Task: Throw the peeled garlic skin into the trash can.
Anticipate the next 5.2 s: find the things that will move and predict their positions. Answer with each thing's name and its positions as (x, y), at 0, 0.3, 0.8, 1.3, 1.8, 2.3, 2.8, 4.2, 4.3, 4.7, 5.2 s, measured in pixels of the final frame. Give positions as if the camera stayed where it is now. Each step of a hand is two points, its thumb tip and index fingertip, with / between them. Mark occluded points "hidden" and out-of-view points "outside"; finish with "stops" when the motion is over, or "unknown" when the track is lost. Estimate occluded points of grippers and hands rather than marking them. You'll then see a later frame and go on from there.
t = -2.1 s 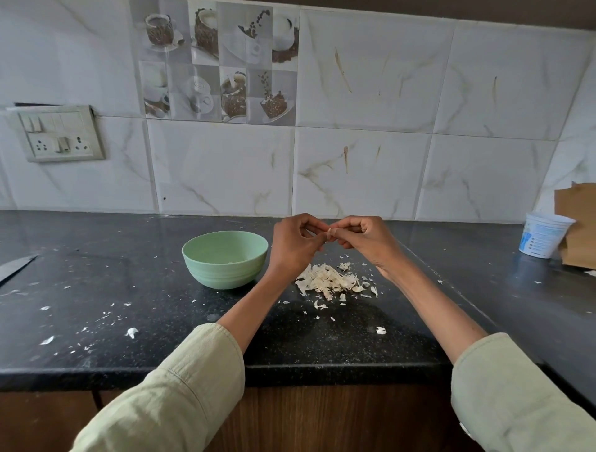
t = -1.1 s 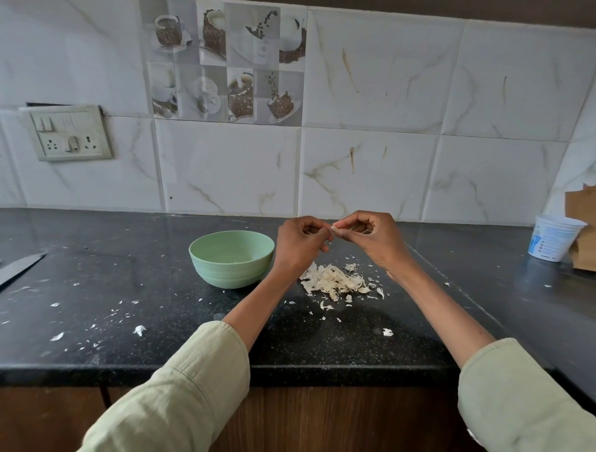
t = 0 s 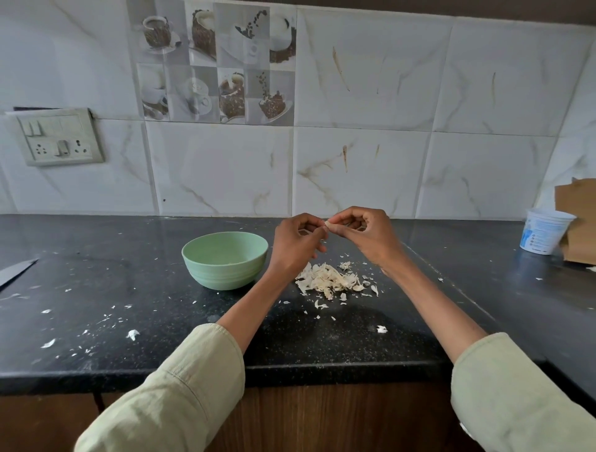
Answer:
garlic clove: (325, 224) (326, 226) (328, 227) (325, 227) (328, 225) (328, 229) (328, 229) hidden hidden hidden (331, 235)
left hand: (322, 229)/(322, 229) (324, 226)/(322, 225) (323, 226)/(321, 228) (319, 224)/(321, 229) (321, 226)/(323, 229) (326, 229)/(323, 232) (325, 229)/(322, 231) (324, 236)/(321, 248) (321, 246)/(322, 248) (324, 244)/(326, 248) (330, 235)/(327, 237)
right hand: (329, 227)/(331, 223) (330, 227)/(331, 224) (330, 230)/(331, 227) (330, 229)/(331, 229) (331, 229)/(334, 229) (331, 235)/(335, 232) (331, 232)/(330, 232) (349, 249)/(343, 248) (345, 261)/(339, 256) (338, 257)/(339, 254) (338, 232)/(333, 230)

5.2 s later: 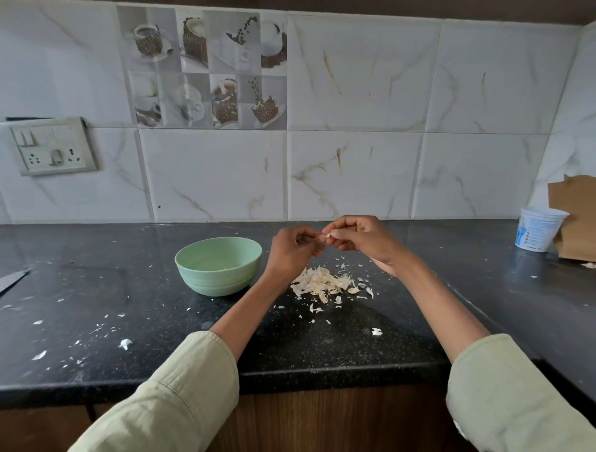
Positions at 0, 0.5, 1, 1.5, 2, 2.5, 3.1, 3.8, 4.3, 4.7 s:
garlic clove: (325, 238) (327, 231) (327, 232) (321, 228) (323, 228) (321, 228) (312, 226) (322, 226) (316, 230) (316, 235)
left hand: (324, 238)/(321, 240) (314, 226)/(319, 236) (320, 233)/(321, 234) (316, 226)/(318, 235) (317, 225)/(322, 238) (316, 225)/(311, 238) (307, 223)/(311, 233) (314, 227)/(316, 228) (312, 232)/(314, 236) (308, 233)/(313, 242)
right hand: (332, 234)/(326, 233) (330, 236)/(330, 229) (327, 235)/(330, 229) (324, 227)/(328, 237) (325, 226)/(326, 236) (321, 228)/(326, 240) (311, 250)/(317, 255) (323, 233)/(328, 225) (318, 235)/(325, 236) (319, 243)/(324, 248)

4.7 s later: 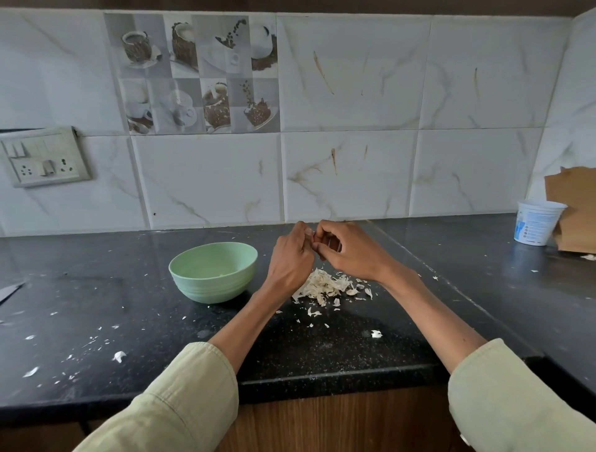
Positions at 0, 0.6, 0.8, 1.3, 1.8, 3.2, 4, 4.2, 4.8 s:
garlic clove: (312, 238) (301, 244) (307, 242) (305, 249) (320, 225) (326, 225) (320, 224) (320, 223) (316, 226)
left hand: (304, 235)/(309, 245) (295, 254)/(300, 241) (286, 238)/(305, 237) (284, 211)/(316, 226) (316, 226)/(318, 231) (324, 229)/(325, 226) (314, 225)/(314, 225) (314, 223)/(316, 222) (315, 226)/(319, 227)
right hand: (315, 245)/(320, 250) (302, 245)/(308, 248) (310, 243)/(312, 245) (307, 254)/(311, 244) (322, 225)/(324, 225) (326, 226)/(332, 228) (321, 228)/(324, 224) (321, 226)/(325, 224) (318, 234)/(323, 226)

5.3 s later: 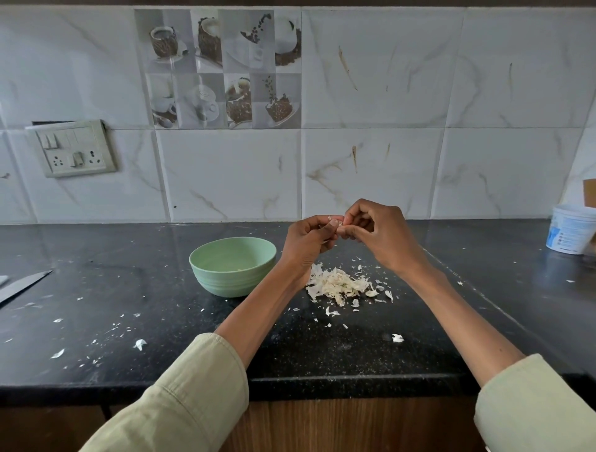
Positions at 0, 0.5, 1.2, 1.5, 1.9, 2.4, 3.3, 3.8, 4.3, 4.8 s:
pile of garlic skins: (337, 284) (337, 284) (337, 284) (337, 284) (337, 284) (337, 284) (340, 289) (334, 275) (219, 275) outside
left hand: (336, 223)/(340, 225) (327, 221)/(330, 220) (299, 227)/(307, 226) (248, 244)/(272, 247) (317, 255)/(324, 253) (307, 243)/(309, 251) (314, 237)/(332, 256) (297, 254)/(330, 255) (185, 256)/(226, 227) outside
right hand: (338, 232)/(346, 226) (343, 239)/(345, 228) (337, 248)/(346, 255) (344, 260)/(340, 258) (401, 351)/(389, 335) (376, 247)/(369, 246) (346, 254)/(339, 280) (347, 261)/(328, 263) (266, 242)/(232, 232) outside

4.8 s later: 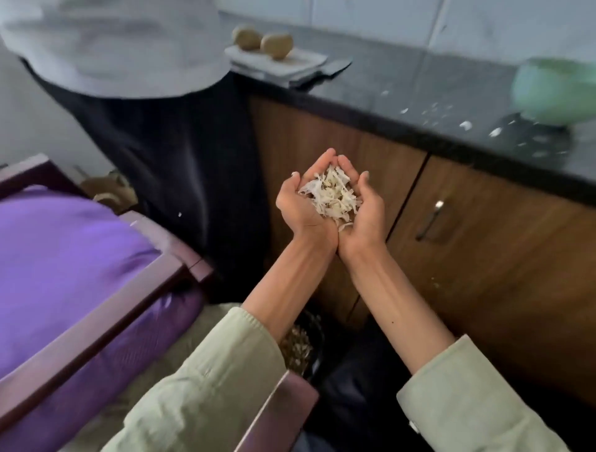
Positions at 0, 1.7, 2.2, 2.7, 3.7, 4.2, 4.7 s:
pile of garlic skins: (332, 195) (281, 347) (281, 347) hidden hidden hidden hidden

